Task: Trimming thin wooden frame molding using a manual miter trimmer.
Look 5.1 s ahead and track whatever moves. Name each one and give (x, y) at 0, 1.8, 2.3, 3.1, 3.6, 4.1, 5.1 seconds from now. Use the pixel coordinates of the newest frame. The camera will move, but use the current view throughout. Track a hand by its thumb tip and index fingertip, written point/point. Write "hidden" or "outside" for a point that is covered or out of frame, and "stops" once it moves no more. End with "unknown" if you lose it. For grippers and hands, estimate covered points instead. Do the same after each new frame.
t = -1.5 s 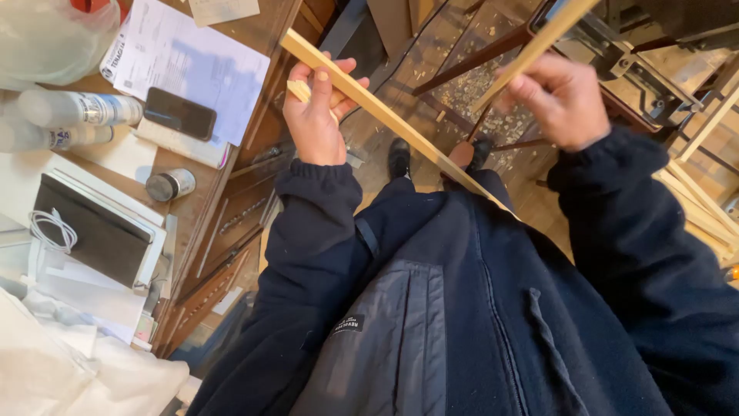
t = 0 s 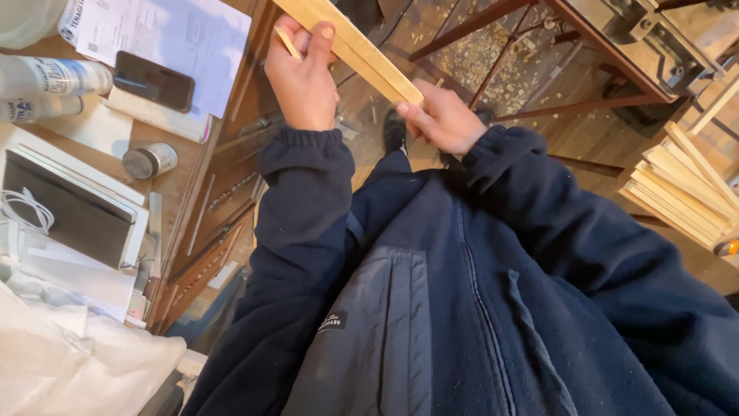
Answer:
long thin wooden molding strip: (352, 55) hidden hidden (499, 46) (468, 200) (546, 219) (700, 83)
shorter mitered wooden molding strip: (352, 37) hidden hidden (555, 52) (355, 135) (446, 105) outside
small wooden offcut stick: (289, 44) hidden hidden (339, 165) (429, 228) (473, 119) outside
tiny wooden spacer piece: hidden (407, 109) (400, 120) (370, 164) hidden hidden hidden
left hand: (324, 24)/(315, 15) (413, 141)/(410, 144) (410, 143)/(405, 141) (338, 157)/(359, 158) (429, 243)/(446, 187) (465, 164)/(450, 160) outside

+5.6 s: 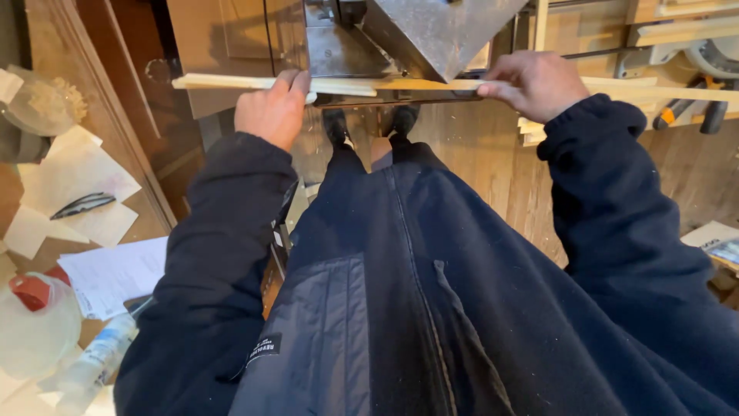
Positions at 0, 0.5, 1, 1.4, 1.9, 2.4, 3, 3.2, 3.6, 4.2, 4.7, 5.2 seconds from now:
long thin wooden molding strip: (450, 86) (468, 72) (509, 84) (498, 70) (416, 68) (401, 54) (396, 57) (393, 55) (382, 57) (360, 64) (368, 76) (365, 70)
shorter mitered wooden molding strip: (277, 84) (278, 60) (255, 65) (236, 69) (208, 75) (227, 59) (242, 56) (243, 56) (251, 63) (245, 62) (251, 66) (244, 70)
small wooden offcut stick: (311, 97) hidden hidden hidden (254, 90) (273, 71) hidden hidden hidden (290, 69) (199, 99) (198, 90)
left hand: (295, 95)/(302, 75) (293, 76)/(309, 58) unknown
right hand: (478, 91)/(489, 84) (477, 75)/(487, 67) (482, 81)/(494, 80) (498, 68)/(506, 65) (505, 67)/(517, 64) (510, 48)/(526, 46) (536, 53)/(552, 53) (537, 52)/(553, 51) (488, 82)/(495, 73) (306, 96)/(297, 59) (303, 83)/(307, 64) (302, 71)/(308, 68)

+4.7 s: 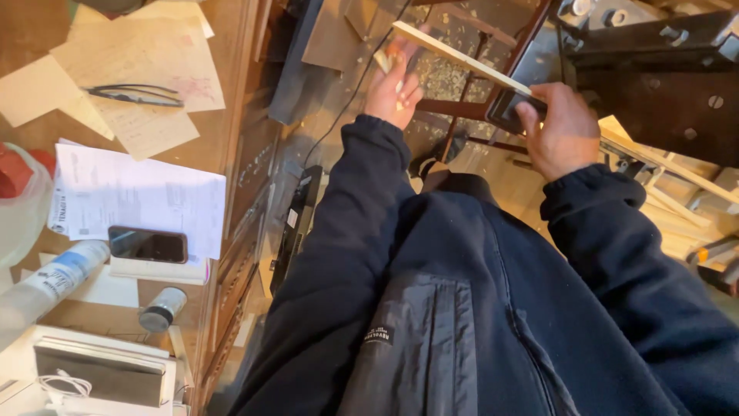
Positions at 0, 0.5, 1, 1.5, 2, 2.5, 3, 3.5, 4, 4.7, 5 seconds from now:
long thin wooden molding strip: (606, 141) (612, 136) (624, 134) (718, 160) (737, 164) outside outside outside outside outside outside
shorter mitered wooden molding strip: (473, 65) (467, 66) (481, 62) (513, 63) (523, 65) (516, 57) (518, 59) (511, 54) (506, 51) (501, 46) (499, 47)
small wooden offcut stick: (385, 64) (382, 52) (379, 52) (454, 129) (580, 85) (583, 76) (585, 82) (583, 77) (574, 80) (565, 92) (582, 90)
tiny wooden spacer piece: hidden (403, 92) (397, 96) hidden hidden hidden hidden hidden hidden (541, 72) (536, 73)
left hand: (395, 57)/(405, 38) (396, 46)/(403, 32) (394, 48)/(403, 33) (462, 138)/(469, 145) (567, 92)/(582, 82) (573, 84)/(581, 73) (566, 84)/(577, 73) (568, 74)/(584, 61) (543, 66)/(560, 65) (544, 72)/(547, 75) (538, 75)/(542, 75)
right hand: (521, 110)/(537, 95) (534, 100)/(541, 100) (542, 102)/(550, 96) (552, 119)/(574, 91) (562, 128)/(594, 104) (583, 103)/(602, 85) (598, 93)/(612, 79) (592, 95)/(601, 86) (602, 100)/(610, 88) (595, 112)/(609, 99) (590, 113)/(605, 102)

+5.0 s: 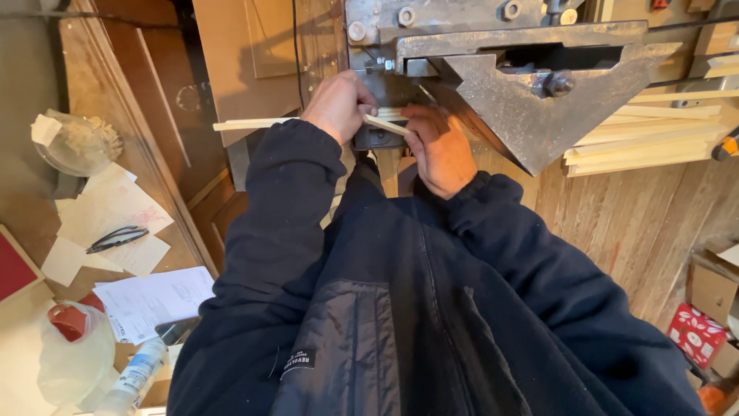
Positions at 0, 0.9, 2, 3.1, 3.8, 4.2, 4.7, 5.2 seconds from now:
long thin wooden molding strip: (635, 98) (653, 102) (445, 114) (446, 114) (466, 110) (454, 115) (449, 115) (443, 119)
shorter mitered wooden molding strip: (306, 120) (309, 122) (310, 119) (307, 119) (322, 114) (325, 122) stops
small wooden offcut stick: (388, 125) (389, 129) (401, 182) (416, 216) (453, 212) hidden hidden hidden
tiny wooden spacer piece: (366, 109) (383, 106) (401, 107) hidden hidden hidden hidden hidden
left hand: (368, 110)/(371, 107) (362, 99)/(371, 96) (380, 118)/(387, 106) (381, 116)/(387, 108) (391, 113)/(392, 105) (389, 119)/(393, 107) stops
right hand: (409, 138)/(410, 128) (412, 137)/(413, 128) (419, 187)/(423, 178) (429, 198)/(425, 197) (456, 203)/(451, 199) (551, 141)/(552, 127) (530, 117)/(533, 103) (534, 118)/(535, 101)

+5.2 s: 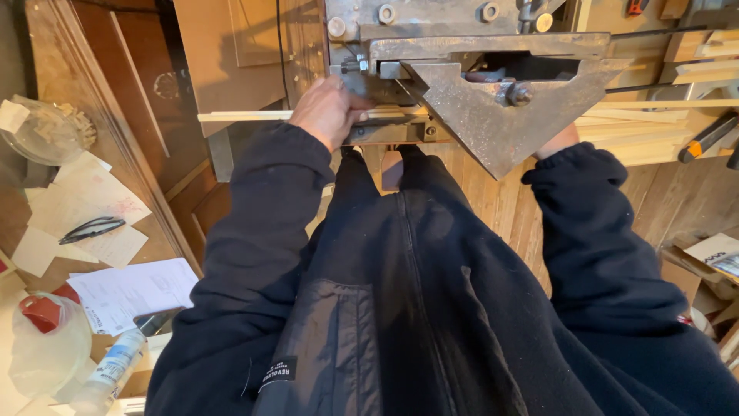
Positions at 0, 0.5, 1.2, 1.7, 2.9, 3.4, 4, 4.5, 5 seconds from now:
long thin wooden molding strip: (416, 112) (408, 115) (405, 114) (588, 110) (585, 117) (570, 114) (565, 112) (576, 111) (572, 108)
right hand: (509, 112)/(510, 95) (521, 110)/(522, 101) (491, 99)/(489, 89) (509, 97)/(507, 75) (498, 127)/(502, 106) (496, 120)/(499, 100) (489, 125)/(498, 100) stops

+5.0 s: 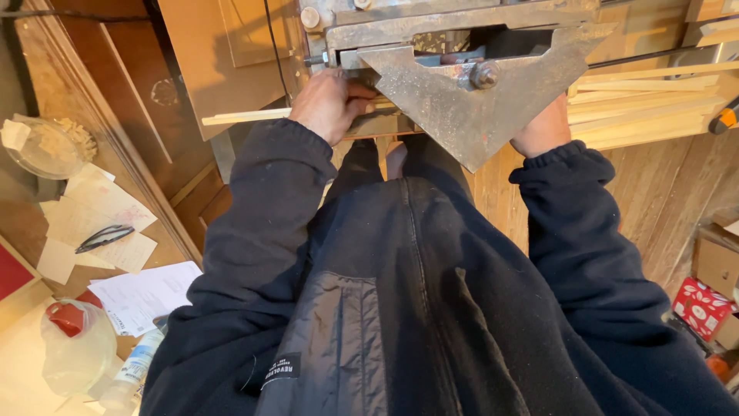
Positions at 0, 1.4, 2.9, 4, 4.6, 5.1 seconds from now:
long thin wooden molding strip: (583, 79) (590, 79) (584, 78) (403, 108) (386, 105) (271, 116)
shorter mitered wooden molding strip: (289, 112) (275, 113) (278, 110) (258, 115) (241, 115) (285, 113)
left hand: (368, 104)/(368, 94) (368, 103)/(364, 97) (367, 92)/(365, 85) (385, 105)/(386, 94) (380, 101)/(382, 93) (370, 114)/(374, 104)
right hand: (494, 102)/(500, 79) (499, 105)/(496, 89) (502, 99)/(497, 88) (494, 100)/(495, 81) (483, 137)/(485, 122) (483, 104)/(487, 90)

